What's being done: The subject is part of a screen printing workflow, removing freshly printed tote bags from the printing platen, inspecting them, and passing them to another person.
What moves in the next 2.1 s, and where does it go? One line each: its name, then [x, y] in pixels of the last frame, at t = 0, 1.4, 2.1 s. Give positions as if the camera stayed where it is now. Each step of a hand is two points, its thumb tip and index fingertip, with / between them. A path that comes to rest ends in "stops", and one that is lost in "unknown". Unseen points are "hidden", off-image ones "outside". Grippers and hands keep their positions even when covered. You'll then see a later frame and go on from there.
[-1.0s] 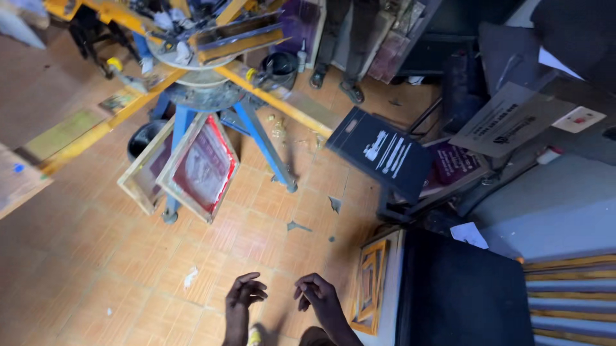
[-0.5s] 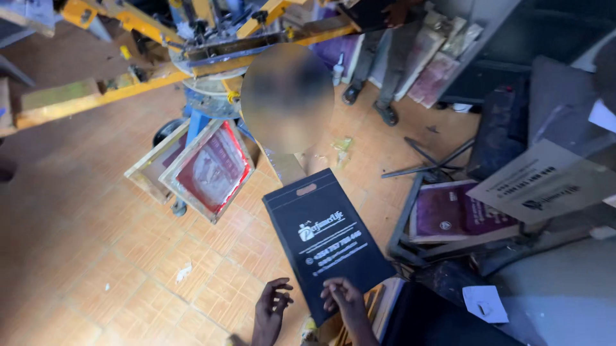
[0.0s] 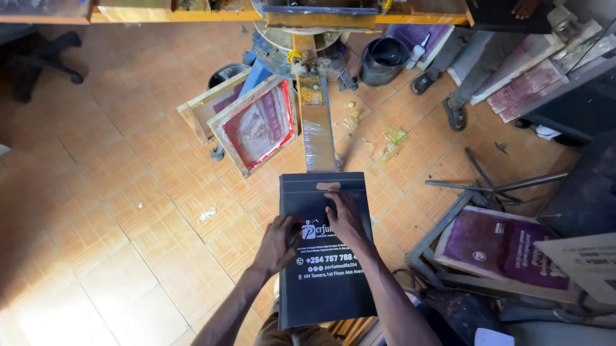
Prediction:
black printed tote bag: [326, 250] [282, 205] [292, 200]
left hand: [302, 234]/[304, 221] [308, 188]/[308, 174] [265, 212]/[257, 206]
right hand: [328, 203]/[324, 194] [310, 187]/[306, 197] [362, 208]/[358, 208]

